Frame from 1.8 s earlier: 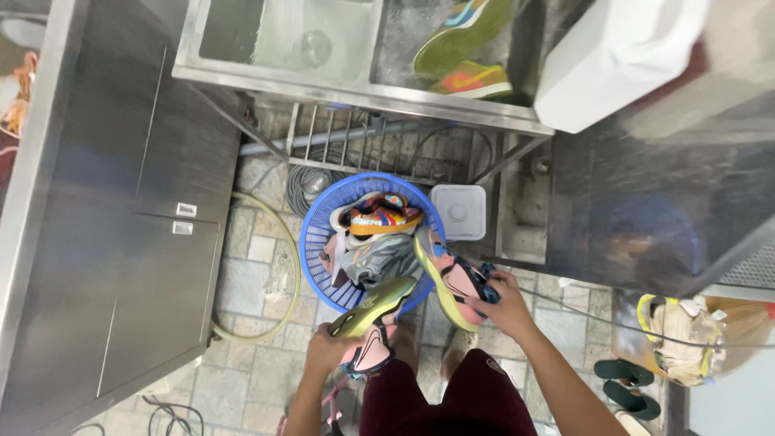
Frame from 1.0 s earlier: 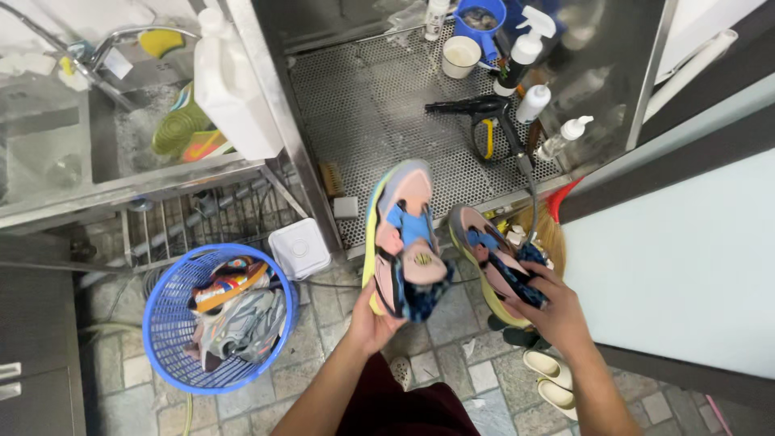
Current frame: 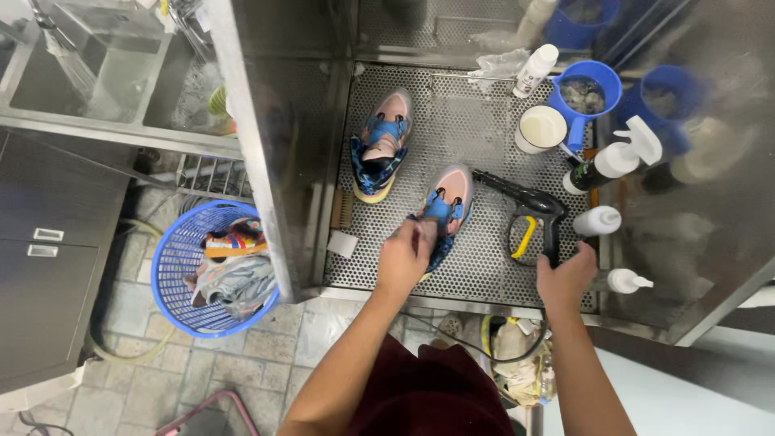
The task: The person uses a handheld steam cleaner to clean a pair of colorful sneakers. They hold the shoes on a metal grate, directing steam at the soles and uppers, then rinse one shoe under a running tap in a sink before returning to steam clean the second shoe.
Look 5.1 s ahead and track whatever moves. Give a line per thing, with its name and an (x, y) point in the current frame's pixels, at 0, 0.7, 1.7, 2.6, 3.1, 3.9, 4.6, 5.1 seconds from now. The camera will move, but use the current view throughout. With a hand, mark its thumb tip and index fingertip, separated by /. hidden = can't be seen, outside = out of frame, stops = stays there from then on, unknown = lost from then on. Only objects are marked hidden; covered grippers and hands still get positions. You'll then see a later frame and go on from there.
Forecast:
pink and blue sneaker: (381, 144) (381, 144) (381, 144) (381, 144) (381, 144) (381, 144) (383, 148) (377, 185)
pink and blue sneaker: (442, 216) (446, 201) (476, 169) (474, 164) (457, 180) (465, 185) (474, 186) (474, 186)
black spray gun with yellow trigger: (533, 206) (563, 255) (577, 334) (574, 344) (585, 355) (598, 325) (579, 342) (587, 320)
left hand: (423, 238)/(415, 232) (470, 249)/(436, 237) (464, 193)/(462, 189) (460, 185)/(462, 180) (428, 180)/(424, 186) (445, 192)/(440, 193) (395, 189)/(380, 180) (449, 237)/(430, 222)
right hand: (542, 257)/(578, 241) (562, 284)/(549, 278) (557, 367)/(545, 370) (552, 375)/(542, 375) (563, 395)/(557, 395) (565, 361)/(559, 355) (554, 390)/(552, 372) (565, 350)/(564, 351)

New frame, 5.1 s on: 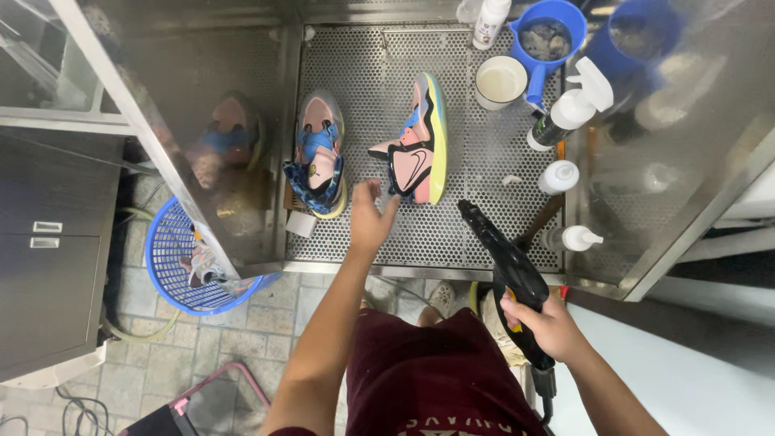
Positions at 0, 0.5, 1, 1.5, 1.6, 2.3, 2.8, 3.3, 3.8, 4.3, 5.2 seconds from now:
pink and blue sneaker: (415, 143) (429, 133) (429, 133) (427, 134) (427, 134) (408, 137) (407, 144) (407, 147) (406, 143) (429, 151) (428, 149)
black spray gun with yellow trigger: (515, 272) (519, 296) (506, 301) (497, 306) (503, 300) (535, 300) (525, 298) (516, 290) (521, 288) (535, 286) (547, 291)
left hand: (396, 198)/(376, 184) (394, 147)/(409, 151) (393, 149)/(405, 146) (393, 150)/(408, 146) (392, 151)/(408, 146) (406, 161)/(390, 144) (419, 155)/(414, 146) (409, 154)/(408, 149) (405, 151)/(409, 142) (384, 133)/(425, 148) (408, 137)/(430, 133)
right hand: (505, 303)/(506, 304) (506, 332)/(511, 335) (485, 334)/(491, 337) (478, 334)/(486, 338) (480, 333)/(487, 335) (514, 336)/(511, 332) (508, 328)/(508, 329) (498, 322)/(501, 323) (498, 321)/(502, 323) (513, 316)/(512, 315) (524, 319)/(526, 325)

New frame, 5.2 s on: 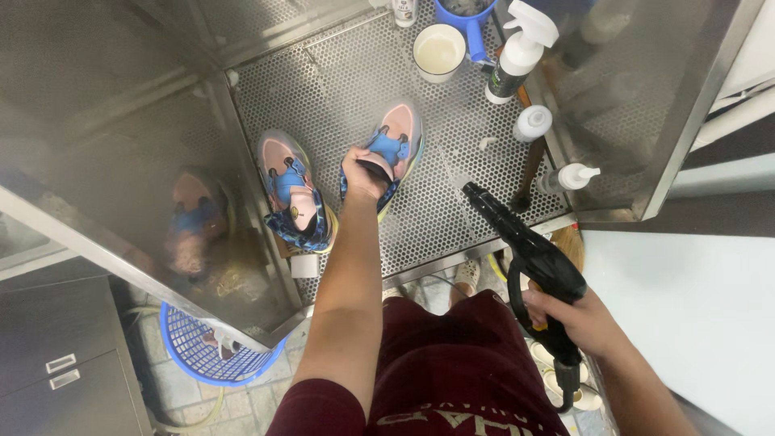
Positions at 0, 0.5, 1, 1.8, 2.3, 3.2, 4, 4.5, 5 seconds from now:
pink and blue sneaker: (386, 154) (388, 155) (390, 156) (389, 157) (388, 158) (388, 158) (397, 194) stops
black spray gun with yellow trigger: (541, 259) (535, 253) (533, 251) (529, 247) (530, 247) (528, 244) (525, 267) (524, 253) (516, 250)
left hand: (364, 149)/(384, 136) (362, 156)/(391, 140) (362, 159)/(392, 144) (363, 162)/(392, 145) (363, 162)/(391, 146) (364, 164)/(392, 147) (375, 158)/(403, 166) (407, 175)/(415, 171) (402, 183)/(411, 184)
right hand: (527, 294)/(532, 299) (521, 287)/(530, 297) (516, 285)/(525, 295) (513, 282)/(522, 290) (514, 280)/(520, 285) (511, 280)/(519, 285) (513, 301)/(518, 300) (514, 286)/(523, 290) (503, 285)/(513, 287)

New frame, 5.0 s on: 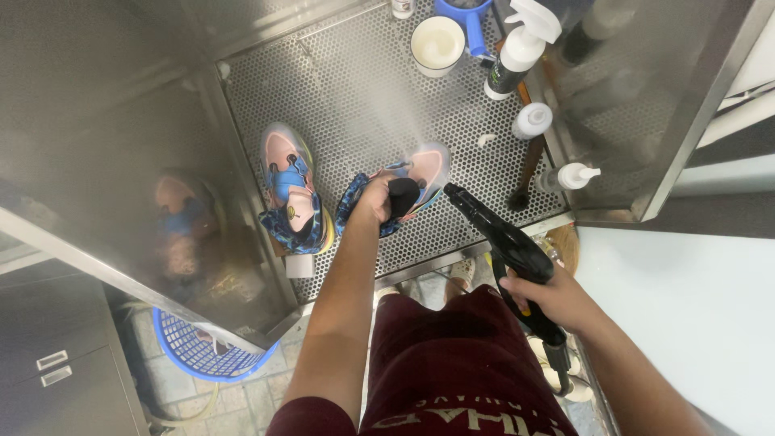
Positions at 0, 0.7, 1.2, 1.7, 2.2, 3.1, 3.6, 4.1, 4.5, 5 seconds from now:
pink and blue sneaker: (395, 188) (395, 188) (396, 188) (396, 189) (397, 190) (381, 158) (389, 163) (385, 163) (383, 162) (389, 174)
black spray gun with yellow trigger: (516, 248) (511, 247) (511, 245) (509, 244) (508, 242) (523, 255) (527, 250) (527, 252) (540, 243) (543, 273)
left hand: (400, 179)/(409, 180) (402, 177)/(410, 164) (404, 176)/(413, 165) (401, 178)/(409, 164) (403, 181)/(410, 177) (358, 156)/(376, 148) (363, 150)/(383, 146) (366, 147)/(394, 141) (360, 151)/(392, 137) (367, 159)/(385, 162)
right hand: (503, 284)/(512, 285) (499, 282)/(510, 283) (498, 280)/(508, 281) (497, 276)/(509, 282) (495, 276)/(501, 276) (510, 292)/(510, 285) (511, 283)/(521, 288) (514, 281)/(520, 290) (523, 275)/(529, 282) (536, 317)/(540, 312)

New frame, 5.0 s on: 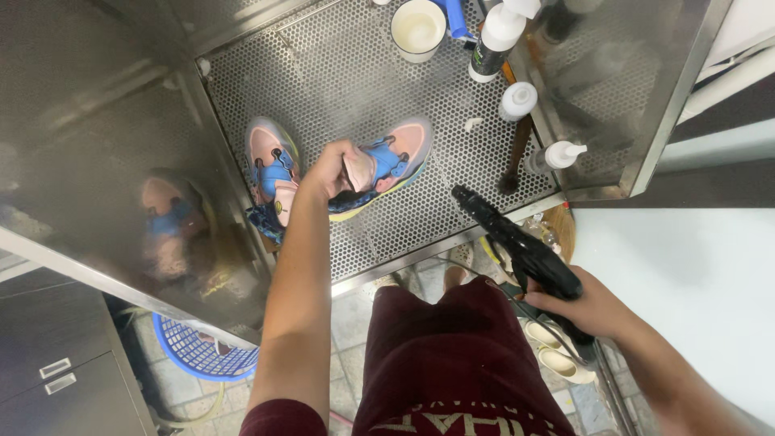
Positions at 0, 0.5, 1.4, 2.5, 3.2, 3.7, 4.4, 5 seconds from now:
pink and blue sneaker: (377, 166) (389, 148) (383, 145) (374, 150) (372, 152) (376, 148) (380, 139) (371, 142)
black spray gun with yellow trigger: (533, 257) (523, 257) (529, 245) (526, 244) (476, 243) (493, 241) (509, 240) (491, 228)
left hand: (353, 152)/(372, 154) (382, 131)/(371, 128) (366, 139)/(374, 132) (359, 171)/(357, 162) (356, 174)/(358, 168) (375, 183)/(369, 193) (386, 156)/(347, 148) (378, 168)/(344, 145)
right hand: (528, 301)/(532, 296) (514, 293)/(518, 291) (516, 284)/(525, 284) (528, 285)/(546, 281) (483, 284)/(493, 270) (491, 287)/(503, 276) (496, 274)/(503, 274) (478, 263)/(491, 268)

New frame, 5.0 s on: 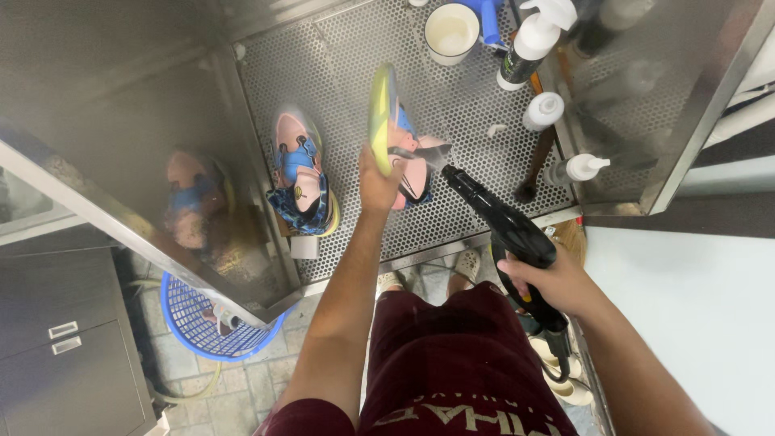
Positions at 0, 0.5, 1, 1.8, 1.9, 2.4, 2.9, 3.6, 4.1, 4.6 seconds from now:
pink and blue sneaker: (397, 137) (397, 137) (390, 137) (410, 163) (408, 165) (407, 175) (403, 173) stops
black spray gun with yellow trigger: (517, 233) (515, 213) (517, 223) (494, 207) (489, 199) (479, 187) (476, 184) stops
left hand: (401, 164)/(370, 138) (404, 162)/(368, 138) (390, 157)/(365, 135) (417, 195)/(386, 158) (424, 197)/(404, 127) (431, 204)/(434, 150) (425, 200)/(431, 149) (427, 195)/(428, 148) stops
right hand: (501, 266)/(513, 272) (497, 246)/(506, 249) (502, 259)/(506, 257) (486, 236)/(493, 237) (479, 226)/(489, 230) (475, 210)/(484, 211) stops

